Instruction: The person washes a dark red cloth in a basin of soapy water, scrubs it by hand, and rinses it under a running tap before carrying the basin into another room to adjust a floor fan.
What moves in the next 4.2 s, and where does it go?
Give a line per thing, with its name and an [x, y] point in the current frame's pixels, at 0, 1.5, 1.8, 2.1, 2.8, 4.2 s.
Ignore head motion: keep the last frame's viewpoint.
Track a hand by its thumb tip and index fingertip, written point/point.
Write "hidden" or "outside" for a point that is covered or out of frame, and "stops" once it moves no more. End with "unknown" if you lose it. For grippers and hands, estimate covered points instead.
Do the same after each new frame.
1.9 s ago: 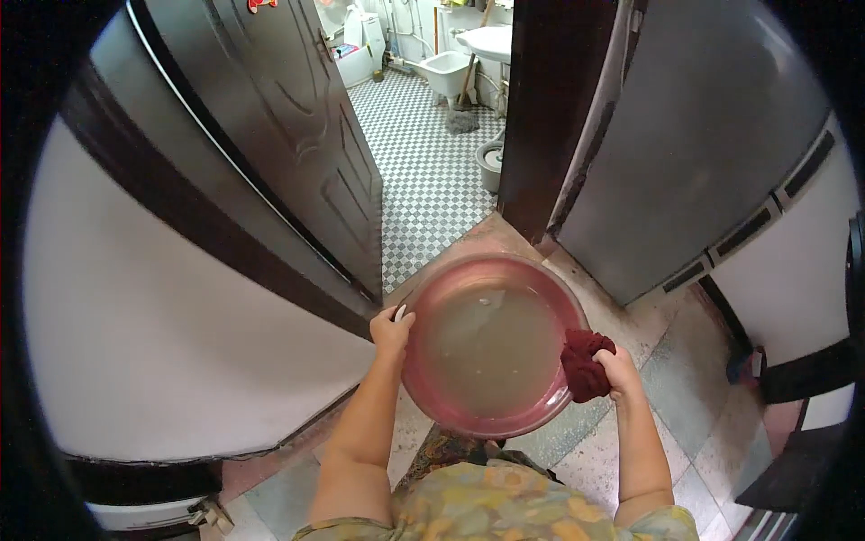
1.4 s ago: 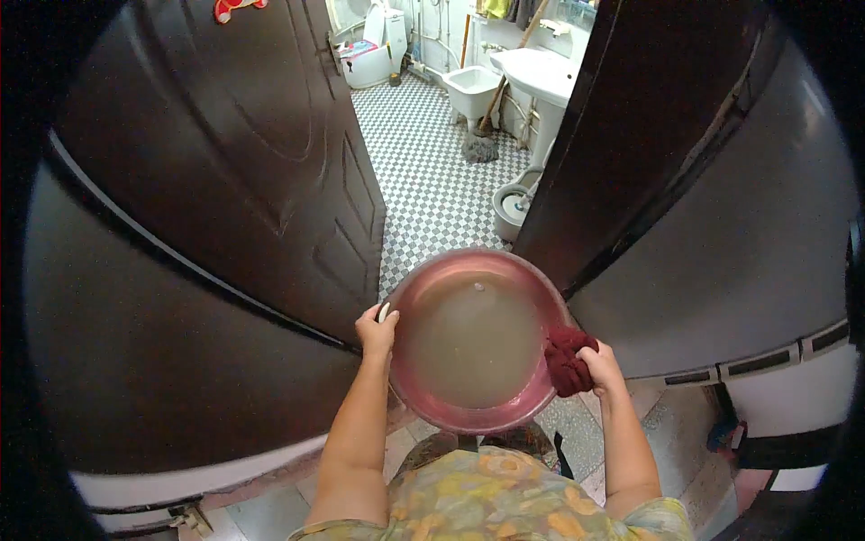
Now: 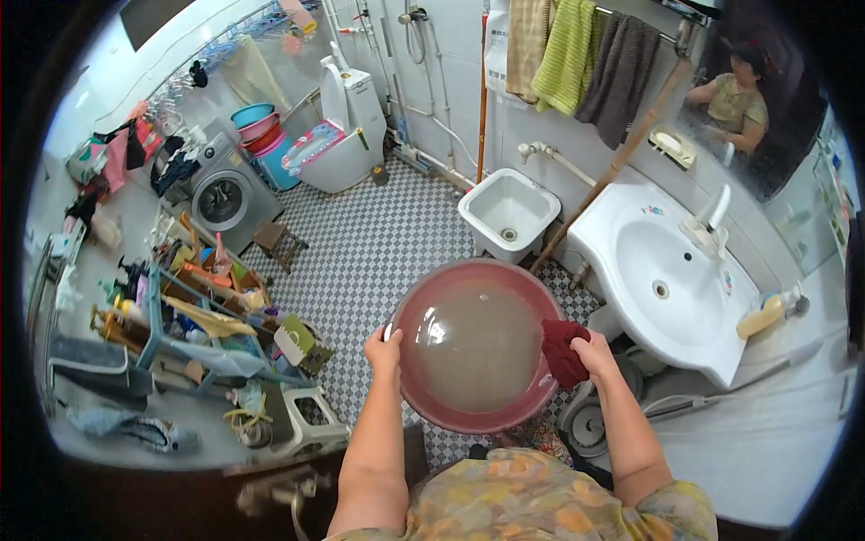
pink plastic basin: [478, 346] [465, 228] [467, 228] [466, 230] [485, 212] [478, 180]
dark red cloth: [564, 352] [507, 230] [510, 228] [512, 234] [523, 198] [481, 224]
left hand: [398, 332]/[392, 326] [438, 199]/[434, 197] [438, 200]/[434, 199] [440, 197]/[435, 197] [444, 195]/[445, 194] [507, 143]/[499, 132]
right hand: [575, 344]/[566, 336] [516, 257]/[515, 265] [519, 253]/[518, 263] [520, 255]/[523, 269] [531, 236]/[542, 234] [488, 234]/[481, 235]

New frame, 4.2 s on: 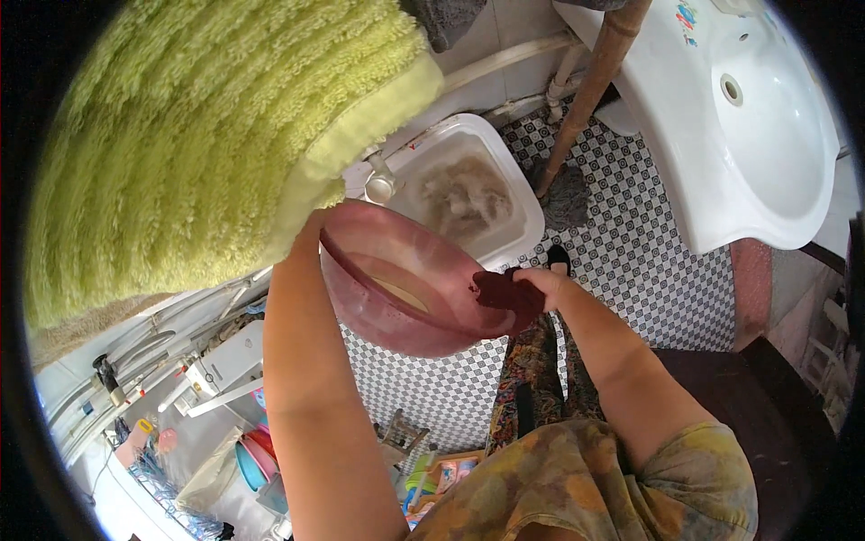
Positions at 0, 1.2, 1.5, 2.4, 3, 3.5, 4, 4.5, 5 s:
pink plastic basin: [416, 281] [468, 276] [463, 278] [462, 253] [459, 243] [457, 221] [451, 214] stops
dark red cloth: [506, 299] [436, 286] [392, 301] [392, 301] [392, 301] [392, 301] [392, 301] [392, 301] [372, 273]
left hand: [338, 205]/[308, 214] [447, 342]/[446, 331] [450, 340]/[449, 332] [457, 314]/[459, 309] [448, 301]/[449, 297] [447, 281]/[447, 273] [437, 271]/[438, 265] [441, 292]/[416, 284] [441, 244]/[426, 232]
right hand: [510, 278]/[504, 285] [475, 270]/[476, 231] [414, 185]/[411, 153] [407, 179]/[390, 173] [406, 174]/[395, 172] [460, 184]/[443, 151] [533, 234]/[527, 215] [479, 218]/[462, 206] [471, 217]/[455, 201]

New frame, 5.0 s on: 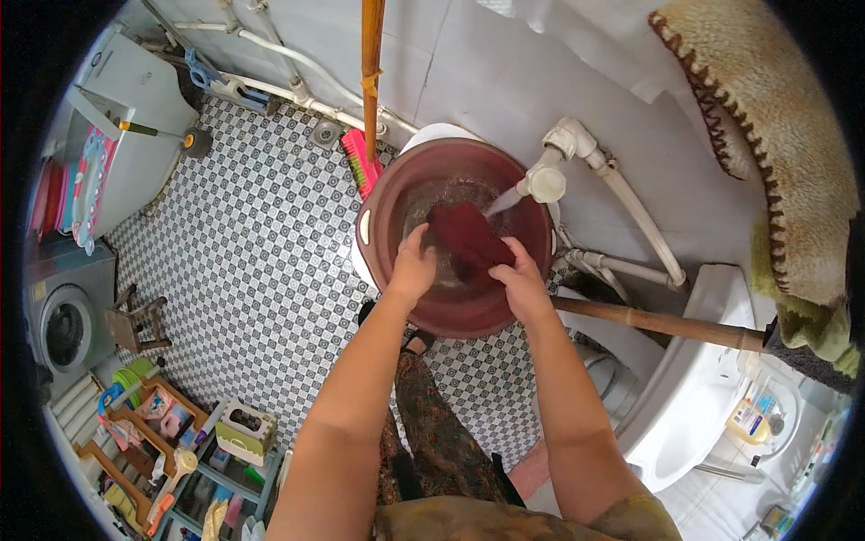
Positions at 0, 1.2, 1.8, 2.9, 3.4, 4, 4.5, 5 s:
dark red cloth: [469, 235] [437, 206] [425, 181] [426, 216] [430, 204] [444, 201] [411, 212] [449, 214]
left hand: [426, 248]/[426, 223] [448, 225]/[432, 198] [456, 213]/[462, 214] [444, 205]/[466, 219] [456, 219]/[464, 224] [451, 224]/[428, 213] [447, 225]/[462, 232] [461, 222]/[459, 228]
right hand: [491, 272]/[490, 243] [470, 261]/[485, 237] [457, 233]/[463, 232] [450, 294]/[453, 281] [475, 227]/[481, 232] [497, 250]/[508, 233] [428, 287]/[436, 278] [484, 218]/[490, 221]

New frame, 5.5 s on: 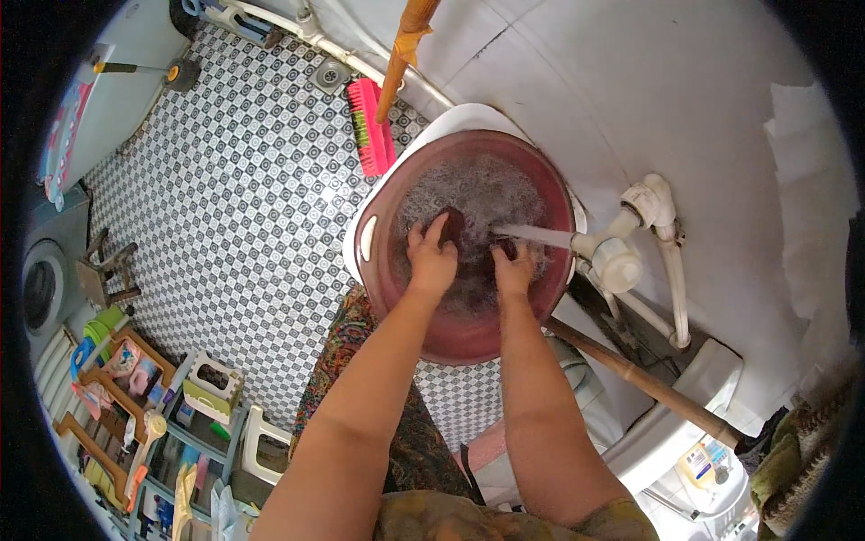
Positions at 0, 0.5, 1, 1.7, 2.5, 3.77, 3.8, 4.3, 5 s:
dark red cloth: [470, 243] [449, 275] [498, 262] [450, 278] [483, 289] [467, 308] [465, 304] [495, 307] [518, 331]
left hand: [452, 244]/[446, 214] [457, 227]/[473, 230] [480, 227]/[474, 223] [455, 244]/[466, 231] [477, 243]/[487, 245] [466, 289]/[469, 278] [459, 284]/[459, 273] [495, 337]/[473, 284] [508, 339]/[523, 351]
right hand: [491, 251]/[505, 234] [422, 327]/[438, 324] [519, 231]/[526, 232] [424, 318]/[443, 312] [563, 287]/[578, 262] [472, 329]/[485, 287] [476, 326]/[489, 288] [550, 316]/[533, 291] [567, 297]/[553, 244]

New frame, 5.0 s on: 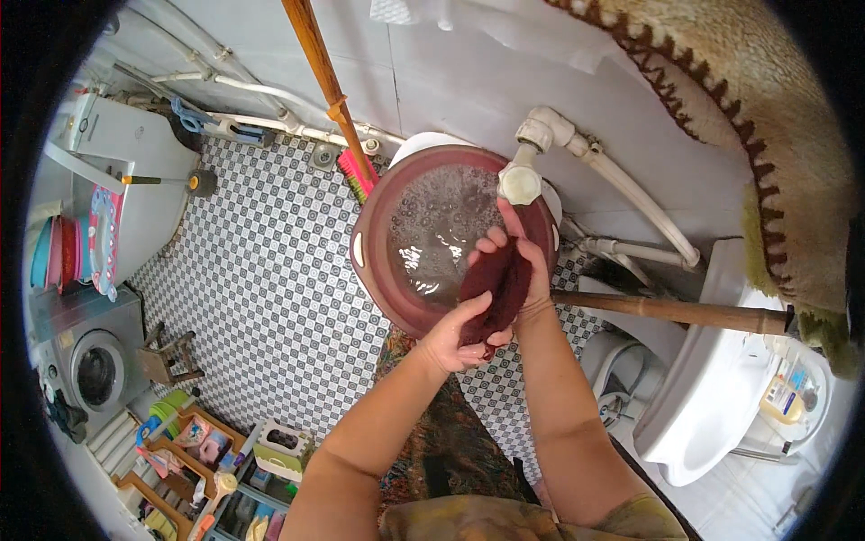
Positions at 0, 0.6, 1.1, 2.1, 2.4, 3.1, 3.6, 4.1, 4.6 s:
pink plastic basin: [454, 245] [454, 245] [454, 245] [454, 245] [454, 245] [460, 247] [458, 245] [425, 299] [413, 319]
dark red cloth: [496, 289] [478, 280] [483, 297] [468, 289] [469, 276] [553, 282] [549, 261] [530, 326] [509, 356]
left hand: [487, 298]/[511, 309] [473, 300]/[456, 279] [489, 308]/[485, 319] [446, 274]/[450, 260] [443, 273]/[443, 257] [398, 268]/[394, 248] [351, 235]/[360, 233] [309, 274]/[315, 266] [315, 266]/[319, 259]
right hand: [526, 244]/[502, 208] [481, 234]/[488, 234] [511, 285]/[484, 256] [465, 310]/[462, 295] [466, 298]/[475, 267] [552, 264]/[553, 256] [564, 239]/[556, 237] [547, 309]/[537, 301] [525, 342]/[517, 338]

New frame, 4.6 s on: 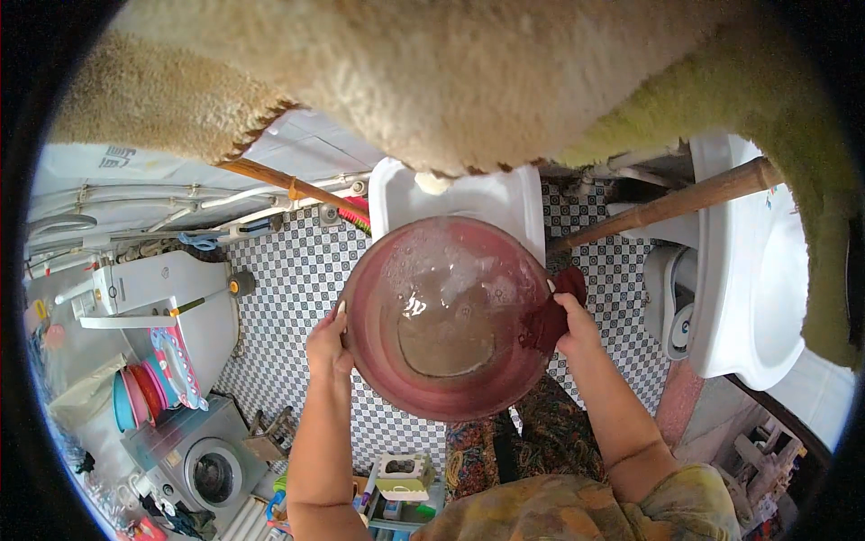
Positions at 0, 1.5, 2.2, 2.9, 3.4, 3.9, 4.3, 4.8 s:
pink plastic basin: [447, 318] [438, 333] [390, 316] [388, 309] [385, 329] [446, 262] [452, 247] [452, 235]
dark red cloth: [549, 315] [536, 315] [480, 336] [467, 345] [482, 342] [536, 231] [528, 220] [493, 256]
left hand: [343, 311]/[346, 304] [331, 348]/[332, 342] [296, 216]/[300, 224] [319, 189]/[320, 194] [277, 259]/[283, 257] [358, 297]/[338, 277] [381, 283]/[358, 262] [502, 289]/[468, 251]
right hand: [556, 296]/[552, 295] [533, 306]/[532, 295] [487, 318]/[481, 324] [472, 331]/[466, 334] [488, 326]/[481, 324] [529, 233]/[530, 224] [531, 211]/[537, 199] [502, 233]/[499, 246]

